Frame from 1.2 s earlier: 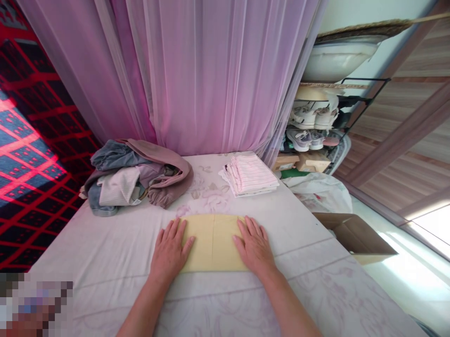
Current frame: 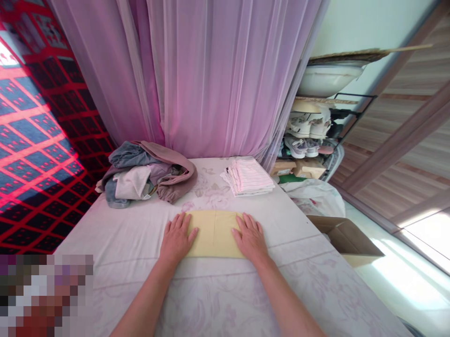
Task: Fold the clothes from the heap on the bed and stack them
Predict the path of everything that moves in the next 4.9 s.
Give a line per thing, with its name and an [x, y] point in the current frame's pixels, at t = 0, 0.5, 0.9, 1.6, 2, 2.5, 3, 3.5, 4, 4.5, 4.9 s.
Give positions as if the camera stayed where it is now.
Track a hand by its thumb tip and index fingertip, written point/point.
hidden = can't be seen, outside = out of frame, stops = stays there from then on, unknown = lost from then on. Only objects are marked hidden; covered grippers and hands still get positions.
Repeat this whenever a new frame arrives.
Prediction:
yellow folded garment: [214, 233] [211, 235] [210, 235] [199, 245] [199, 245] [199, 245] [199, 245] [201, 245] [201, 233] [203, 244] [199, 245]
left hand: [195, 228]/[189, 216] [176, 231]/[171, 232] [170, 233]/[170, 234] [190, 233]/[184, 221] [182, 237]/[174, 225] [175, 240]/[168, 227] [194, 258]/[189, 238] [172, 271]/[183, 262] [156, 236]/[159, 231] [162, 225]/[161, 214] [193, 235]/[189, 221]
right hand: [234, 229]/[236, 217] [246, 228]/[252, 226] [244, 226]/[245, 222] [198, 233]/[202, 220] [220, 229]/[222, 218] [227, 232]/[228, 220] [201, 253]/[202, 233] [232, 264]/[227, 241] [250, 238]/[242, 231] [241, 215]/[242, 206] [201, 233]/[202, 219]

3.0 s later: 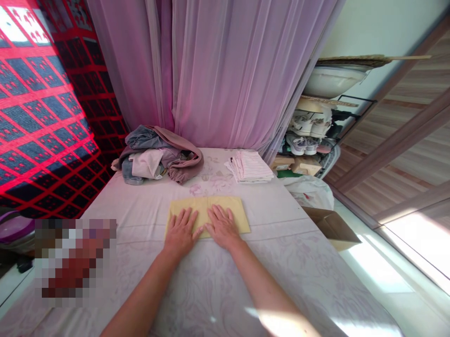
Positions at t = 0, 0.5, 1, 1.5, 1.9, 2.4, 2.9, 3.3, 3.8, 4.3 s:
yellow folded garment: [207, 215] [209, 217] [210, 206] [210, 217] [206, 218] stops
left hand: [201, 229]/[197, 214] [183, 237]/[192, 231] [172, 206]/[173, 204] [174, 201]/[172, 193] [200, 211]/[197, 200] [171, 215]/[171, 205] [170, 224]/[168, 229] [166, 226]/[166, 233] [195, 210]/[194, 200] [187, 213]/[183, 202]
right hand: [207, 225]/[208, 211] [232, 236]/[229, 219] [249, 216]/[242, 210] [243, 198]/[243, 191] [207, 210]/[208, 200] [232, 211]/[232, 203] [232, 212]/[233, 204] [232, 212]/[233, 204] [204, 210]/[205, 200] [229, 210]/[229, 202]

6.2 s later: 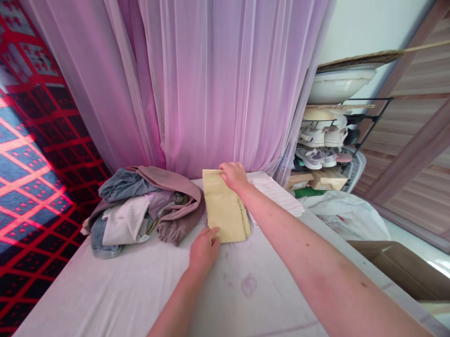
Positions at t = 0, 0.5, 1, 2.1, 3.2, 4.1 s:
mauve sweatpants with flower patches: [185, 202] [185, 202] [185, 202] [184, 239] [216, 256] [246, 269]
left hand: [217, 239]/[219, 229] [216, 240]/[217, 229] [211, 248]/[216, 244] [199, 275]/[202, 272] [188, 278]/[183, 241] [197, 214]/[197, 211]
right hand: [222, 174]/[220, 167] [238, 229]/[235, 221] [243, 235]/[240, 234] [236, 319]/[238, 279] [265, 261]/[249, 242] [301, 244]/[302, 246]

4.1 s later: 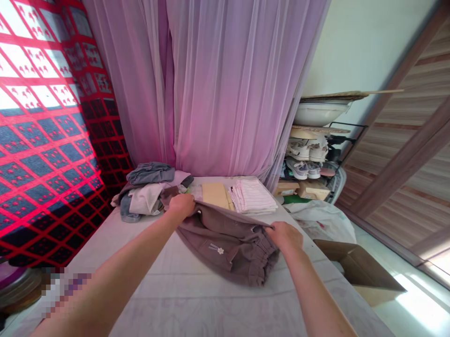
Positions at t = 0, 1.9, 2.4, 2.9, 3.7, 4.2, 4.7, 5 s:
mauve sweatpants with flower patches: [226, 240] [231, 248] [208, 236] [209, 239] [211, 252] [209, 253] [210, 265] [211, 265]
left hand: [196, 198]/[196, 197] [205, 204]/[203, 198] [176, 208]/[175, 195] [153, 245]/[153, 242] [145, 259]/[147, 251] [155, 297]/[153, 303] [164, 313]/[161, 319] [184, 284]/[189, 267]
right hand: [266, 225]/[268, 228] [271, 229]/[268, 221] [248, 209]/[248, 200] [261, 240]/[264, 234] [283, 262]/[288, 252] [257, 292]/[250, 288] unknown

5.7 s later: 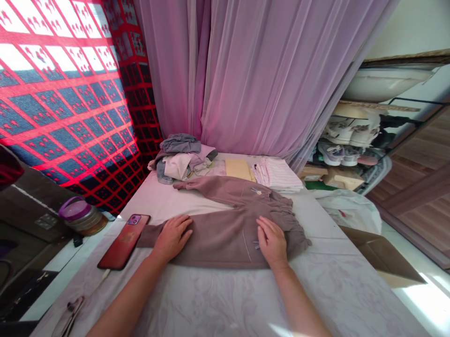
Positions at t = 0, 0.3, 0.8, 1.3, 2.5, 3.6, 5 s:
mauve sweatpants with flower patches: [233, 221] [233, 221] [236, 224] [239, 225] [235, 211] [232, 206] [234, 206]
left hand: [190, 231]/[193, 222] [192, 239]/[195, 229] [181, 226]/[182, 222] [189, 183]/[179, 182] [186, 216]/[185, 220] [177, 219]/[175, 214] [199, 235]/[198, 219]
right hand: [260, 226]/[255, 220] [273, 240]/[266, 233] [270, 238]/[261, 231] [278, 193]/[282, 188] [249, 201]/[243, 201] [237, 208]/[234, 202] [297, 224]/[301, 221]

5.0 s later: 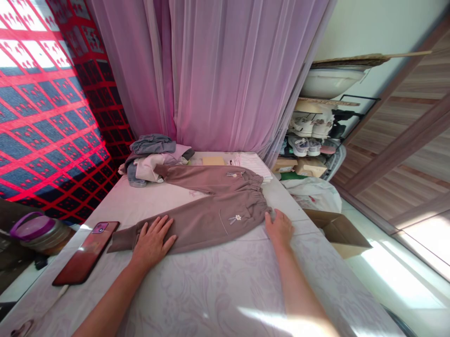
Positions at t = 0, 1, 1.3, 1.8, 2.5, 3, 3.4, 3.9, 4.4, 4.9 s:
mauve sweatpants with flower patches: [212, 203] [212, 201] [212, 204] [211, 204] [212, 180] [212, 205] stops
left hand: [174, 235]/[174, 220] [177, 243]/[178, 242] [185, 255]/[185, 252] [185, 241]/[185, 244] [171, 196]/[173, 196] [173, 257]/[183, 253] [207, 255]/[214, 240] [211, 261]/[216, 243] [158, 214]/[162, 211] [155, 216]/[149, 226]
right hand: [268, 212]/[272, 209] [271, 204]/[272, 204] [267, 215]/[264, 210] [261, 220]/[257, 221] [263, 188]/[256, 185] [268, 228]/[259, 229] [239, 225]/[238, 227] [221, 221]/[220, 211] [208, 212]/[209, 202] unknown

